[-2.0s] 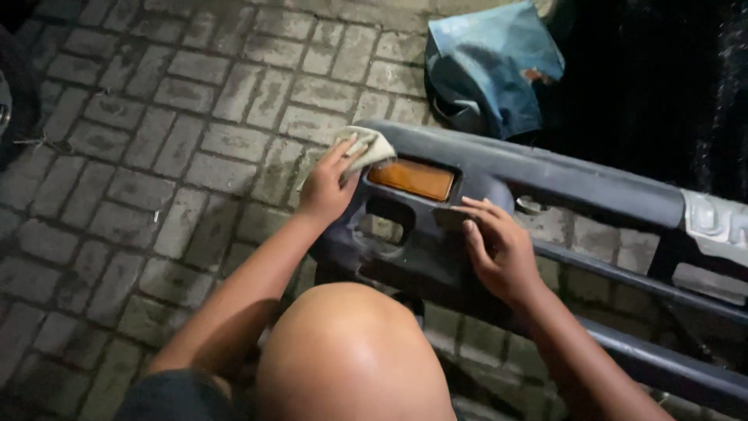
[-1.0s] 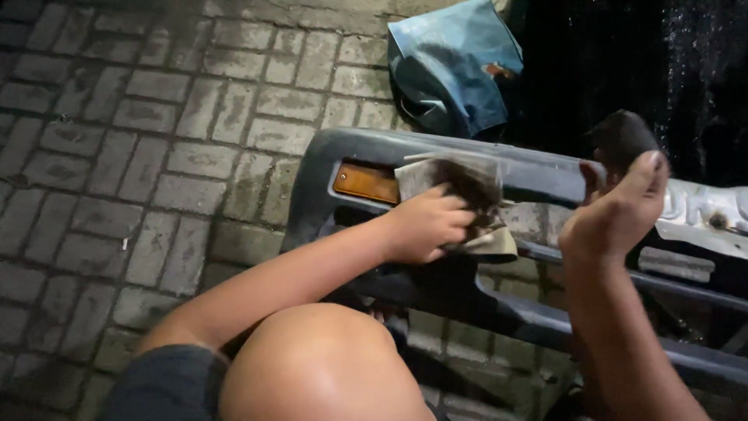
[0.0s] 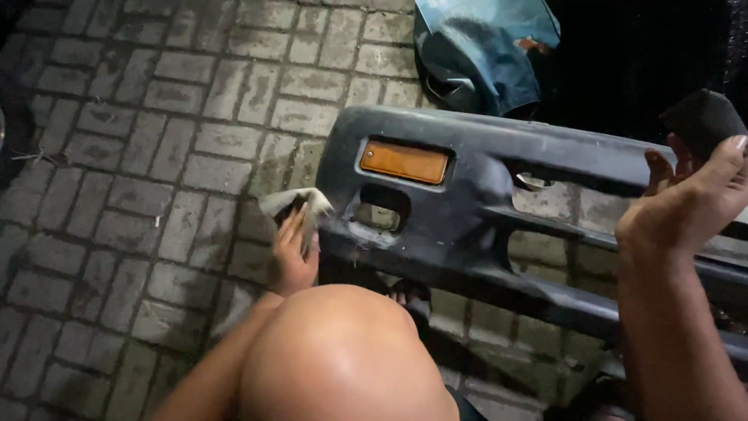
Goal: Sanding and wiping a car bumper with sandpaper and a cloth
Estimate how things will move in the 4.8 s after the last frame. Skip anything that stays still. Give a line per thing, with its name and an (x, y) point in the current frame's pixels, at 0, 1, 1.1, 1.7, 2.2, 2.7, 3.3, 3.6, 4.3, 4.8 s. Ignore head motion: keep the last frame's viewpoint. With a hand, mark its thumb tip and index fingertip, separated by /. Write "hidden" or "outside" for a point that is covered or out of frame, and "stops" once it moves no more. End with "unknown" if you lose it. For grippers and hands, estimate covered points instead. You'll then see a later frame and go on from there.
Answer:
dirty white cloth: (299, 210) (341, 215) (309, 215) (310, 138) (363, 213) (344, 229) (320, 227) (323, 219) (340, 243) (329, 243)
piece of dark sandpaper: (705, 122) (671, 141) (675, 143) (657, 145) (555, 159) (397, 264) (410, 205) (402, 236) stops
left hand: (315, 234)/(308, 210) (339, 249)/(336, 229) (313, 233)/(293, 238) (310, 150)/(314, 161) (364, 257)/(387, 227) (358, 279)/(355, 240) (310, 238)/(295, 245) (303, 242)/(291, 247) (321, 232)/(355, 233) (211, 183)/(220, 232)
right hand: (732, 149)/(717, 124) (705, 158)/(685, 139) (706, 161)/(690, 148) (693, 159)/(674, 152) (584, 164)/(575, 151) (408, 286)/(393, 265) (431, 242)/(408, 209) (414, 240)/(387, 220) (432, 262)/(409, 238) (615, 210)/(611, 207)

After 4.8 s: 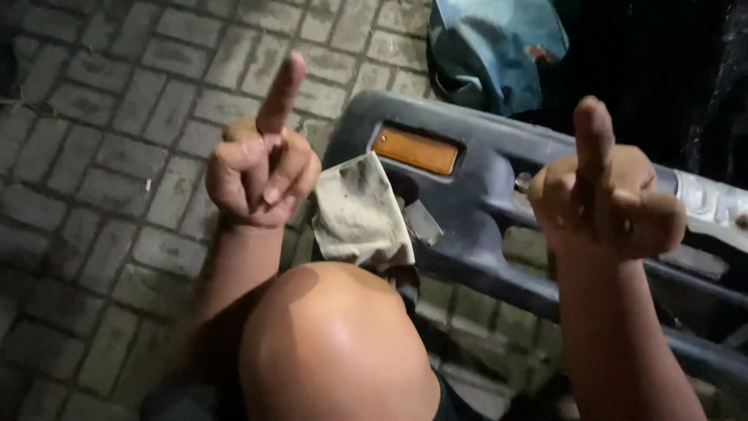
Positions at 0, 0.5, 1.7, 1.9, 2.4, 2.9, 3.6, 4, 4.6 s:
dirty white cloth: (360, 215) (365, 212) (371, 90) (399, 95) (384, 112) (392, 143) (344, 165) (345, 142) (345, 148)
piece of dark sandpaper: (422, 222) (417, 227) (448, 158) (454, 153) (435, 156) (445, 180) (432, 117) (393, 104) (439, 192)
left hand: (260, 145)/(256, 195) (379, 256)/(368, 185) (372, 103)/(362, 96) (382, 114)/(377, 82) (357, 141)/(363, 104) (377, 166)/(393, 143) (339, 179)/(323, 168) (346, 167)/(330, 149) (341, 170)/(329, 153)
right hand: (622, 208)/(616, 207) (411, 260)/(408, 213) (441, 212)/(437, 166) (465, 188)/(460, 142) (455, 201)/(443, 164) (442, 197)/(450, 178) (425, 143)/(433, 111) (385, 143)/(396, 104) (443, 231)/(441, 186)

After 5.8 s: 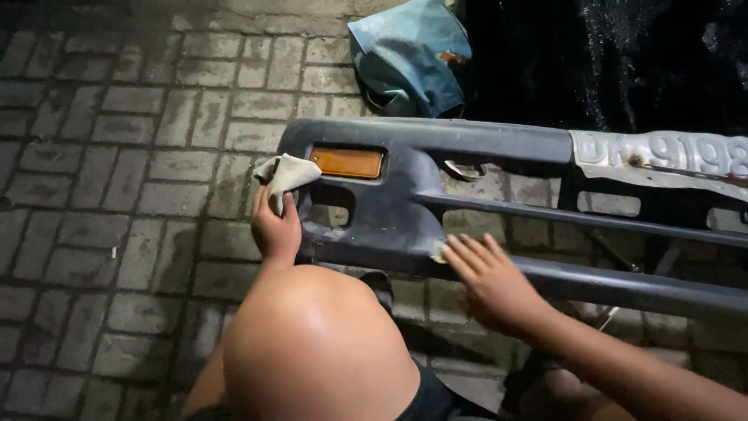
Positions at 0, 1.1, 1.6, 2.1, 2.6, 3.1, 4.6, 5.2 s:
dirty white cloth: (288, 175) (428, 153) (412, 162) (408, 109) (459, 99) (422, 141) (422, 141) (436, 136)
piece of dark sandpaper: (442, 251) (514, 137) (469, 126) (505, 127) (518, 142) (513, 109) (518, 126) (553, 103)
left hand: (289, 193)/(273, 184) (408, 164)/(423, 140) (405, 198)/(411, 155) (393, 125)/(389, 118) (436, 124)/(437, 90) (528, 115)/(505, 109) (517, 129)/(510, 119) (470, 187)/(451, 119)
right hand: (454, 293)/(440, 249) (512, 141)/(500, 128) (463, 148)/(468, 129) (500, 171)/(505, 133) (526, 157)/(526, 131) (519, 130)/(522, 100) (532, 136)/(523, 130) (562, 107)/(559, 112)

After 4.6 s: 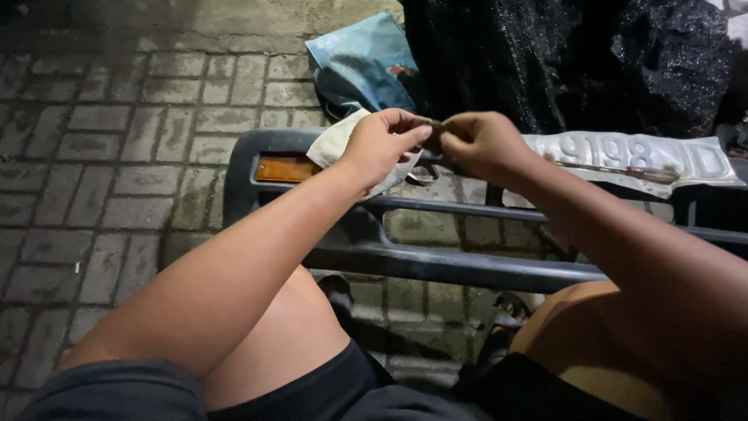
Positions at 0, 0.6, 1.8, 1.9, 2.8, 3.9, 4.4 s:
dirty white cloth: (348, 147) (366, 143) (335, 135) (335, 135) (394, 167) (334, 76) (362, 141)
piece of dark sandpaper: (431, 131) (471, 110) (425, 136) (438, 139) (454, 141) (426, 185) (430, 198)
left hand: (429, 133)/(425, 125) (404, 188)/(386, 127) (346, 146)/(342, 133) (345, 145)/(341, 134) (389, 204)/(418, 177) (318, 112)/(323, 96) (353, 151)/(354, 145)
right hand: (444, 139)/(438, 134) (478, 113)/(478, 118) (442, 154)/(419, 131) (450, 167)/(434, 136) (457, 156)/(446, 144) (426, 184)/(411, 179) (435, 199)/(431, 196)

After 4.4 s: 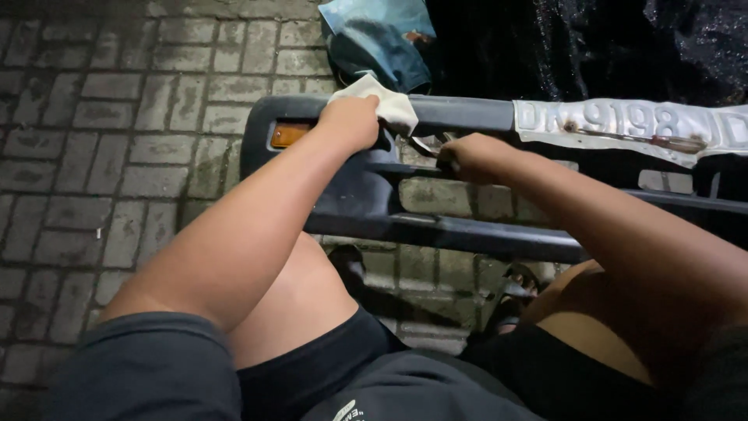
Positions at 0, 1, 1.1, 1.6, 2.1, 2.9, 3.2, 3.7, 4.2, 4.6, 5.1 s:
dirty white cloth: (380, 105) (378, 112) (377, 112) (375, 115) (373, 120) (373, 116) (404, 132) (441, 184) (442, 183) (444, 185) (427, 172)
piece of dark sandpaper: (448, 165) (460, 168) (447, 166) (436, 168) (421, 169) (451, 165) (481, 166) (503, 159) (516, 159) (517, 158) (463, 143)
left hand: (371, 116)/(371, 110) (368, 127)/(372, 112) (368, 134)/(372, 116) (363, 141)/(373, 115) (362, 143)/(372, 117) (368, 143)/(373, 117) (405, 161)/(409, 137) (436, 201)/(441, 171) (433, 189)/(434, 174) (445, 192)/(439, 171) (427, 174)/(444, 160)
right hand: (453, 166)/(449, 163) (473, 162)/(470, 164) (464, 160)/(468, 163) (443, 160)/(448, 165) (437, 170)/(429, 167) (484, 171)/(478, 174) (499, 155)/(496, 176) (552, 148)/(501, 170) (573, 147)/(522, 167) (566, 142)/(528, 164) (477, 137)/(489, 145)

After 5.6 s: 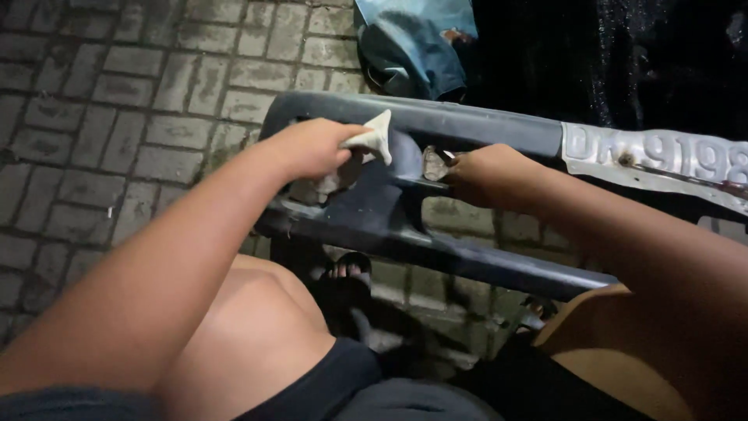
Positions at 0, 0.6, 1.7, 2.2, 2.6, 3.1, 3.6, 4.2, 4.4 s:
dirty white cloth: (356, 150) (366, 153) (375, 157) (379, 152) (378, 151) (379, 154) (382, 154) (380, 149) (382, 146)
piece of dark sandpaper: (450, 181) (444, 153) (444, 153) (444, 153) (444, 153) (446, 161) (446, 160) hidden hidden
left hand: (347, 155)/(370, 134) (350, 169)/(375, 143) (370, 165)/(387, 146) (375, 156)/(387, 143) (374, 158)/(384, 145) (373, 162)/(387, 143) (376, 162)/(390, 146) (369, 158)/(385, 136) (367, 150)/(387, 126)
right hand: (471, 184)/(471, 181) (435, 316)/(436, 306) (427, 214)/(433, 207) (434, 188)/(445, 161) (444, 174)/(446, 156) (440, 164)/(443, 158) (449, 178)/(451, 163) (435, 196)/(449, 180) (441, 217)/(452, 203)

